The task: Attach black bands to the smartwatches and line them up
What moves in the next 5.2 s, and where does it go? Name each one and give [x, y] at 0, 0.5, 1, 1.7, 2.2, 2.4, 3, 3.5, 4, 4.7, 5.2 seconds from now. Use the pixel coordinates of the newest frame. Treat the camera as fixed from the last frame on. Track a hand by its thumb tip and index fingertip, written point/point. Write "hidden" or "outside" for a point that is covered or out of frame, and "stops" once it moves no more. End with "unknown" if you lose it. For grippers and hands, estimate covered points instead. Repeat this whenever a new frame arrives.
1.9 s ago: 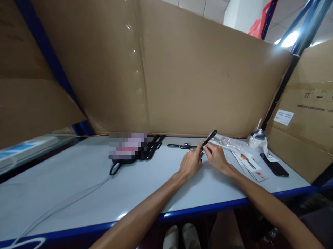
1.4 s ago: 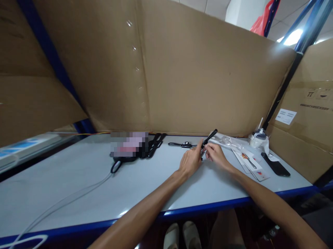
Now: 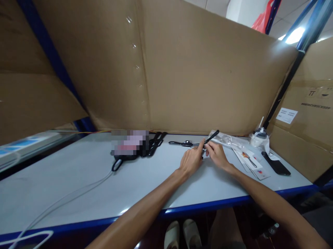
black two-handled watch-like tool: [204, 144] [200, 139] [207, 145] [208, 146] [204, 141] [205, 142] [206, 142] [208, 147] [192, 135] [195, 138] [205, 144]
left hand: [198, 156]/[204, 139] [203, 141]/[200, 143] [210, 146]/[208, 149] [211, 147]/[208, 151] [207, 142]/[204, 146] [208, 144]/[205, 146] [208, 144]/[206, 146] [210, 148]/[209, 151] [194, 137]/[191, 139] [195, 138]/[193, 142] [202, 156]/[207, 146]
right hand: [206, 145]/[207, 153] [214, 135]/[211, 145] [208, 139]/[209, 147] [207, 140]/[209, 149] [207, 143]/[208, 147] [207, 144]/[208, 147] [208, 143]/[209, 145] [208, 139]/[211, 147] [213, 135]/[211, 143] [210, 141]/[213, 149] [206, 145]/[206, 154]

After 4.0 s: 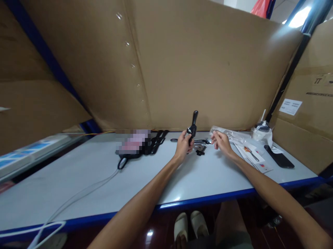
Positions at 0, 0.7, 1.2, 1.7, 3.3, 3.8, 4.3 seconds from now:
black two-handled watch-like tool: [191, 131] [195, 134] [205, 140] [181, 133] [182, 144] stops
black two-handled watch-like tool: [160, 140] [160, 140] [160, 140] [160, 140] [160, 140] [159, 141] [168, 129]
left hand: [194, 134]/[191, 135] [195, 134]/[193, 138] [203, 152]/[207, 142] [187, 135]/[185, 136] [176, 136]/[176, 137] [164, 142]/[164, 139] [173, 132]/[172, 133]
right hand: [213, 131]/[211, 139] [210, 136]/[213, 145] [206, 141]/[207, 150] [206, 139]/[210, 149] unknown

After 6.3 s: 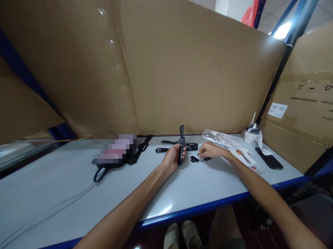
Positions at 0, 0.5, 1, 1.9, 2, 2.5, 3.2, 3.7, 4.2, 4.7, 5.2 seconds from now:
black two-handled watch-like tool: [182, 144] [185, 145] [185, 145] [190, 145] [189, 144] [192, 146] [192, 146] [187, 145] [189, 146] [194, 147] [194, 147]
small silver metal plate: [206, 157] [206, 157] [206, 157] [197, 148] [197, 146] [193, 146] [193, 145] [187, 144] [189, 145] hidden hidden
small black cover plate: [202, 153] [202, 153] [202, 153] [202, 153] [202, 153] [202, 153] [202, 153] [202, 153] [198, 150] [195, 146] [194, 147]
left hand: [181, 145]/[185, 144] [185, 146]/[187, 147] [184, 145]/[188, 147] [187, 139]/[191, 149] [187, 139]/[189, 150] [192, 142]/[191, 150] [194, 146]/[189, 151] [190, 146]/[187, 149] [191, 147]/[187, 150] [195, 146]/[192, 152] [197, 146]/[195, 152]
right hand: [200, 156]/[201, 158] [211, 152]/[207, 149] [214, 161]/[210, 154] [193, 148]/[199, 149] [194, 147]/[200, 148] [195, 146]/[198, 148] [200, 142]/[201, 144] [212, 141]/[210, 141] unknown

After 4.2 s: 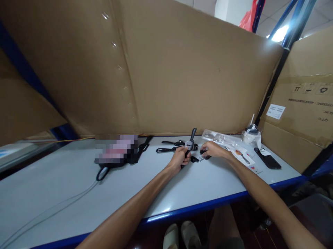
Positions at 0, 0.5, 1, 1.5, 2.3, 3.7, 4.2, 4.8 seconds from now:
black two-handled watch-like tool: [189, 146] [194, 147] [194, 147] [195, 146] [192, 143] [193, 146] [194, 150] [194, 152]
small black cover plate: [198, 150] [194, 147] [194, 147] [195, 146] [192, 143] [194, 146] hidden hidden
left hand: [191, 147]/[187, 150] [195, 146]/[192, 152] [197, 147]/[194, 152] [197, 146]/[195, 151] [194, 142]/[191, 149] [193, 146]/[191, 151] [195, 150]/[193, 153] [194, 150]/[193, 154]

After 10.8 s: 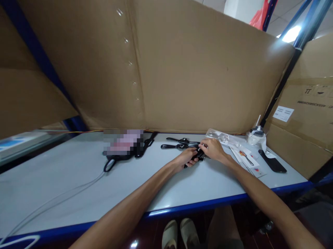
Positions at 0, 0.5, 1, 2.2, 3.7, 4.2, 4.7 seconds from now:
black two-handled watch-like tool: [198, 153] [198, 153] [198, 153] [198, 153] [198, 140] stops
left hand: [199, 153]/[199, 152] [199, 155]/[201, 152] [200, 153]/[203, 150] [199, 154]/[202, 152] [199, 142]/[196, 134] [199, 141]/[197, 134] [197, 144]/[197, 135]
right hand: [200, 145]/[200, 148] [199, 146]/[203, 152] [199, 145]/[204, 152] [198, 145]/[202, 153] [201, 143]/[202, 143] [201, 142]/[202, 142] [205, 139]/[204, 138]

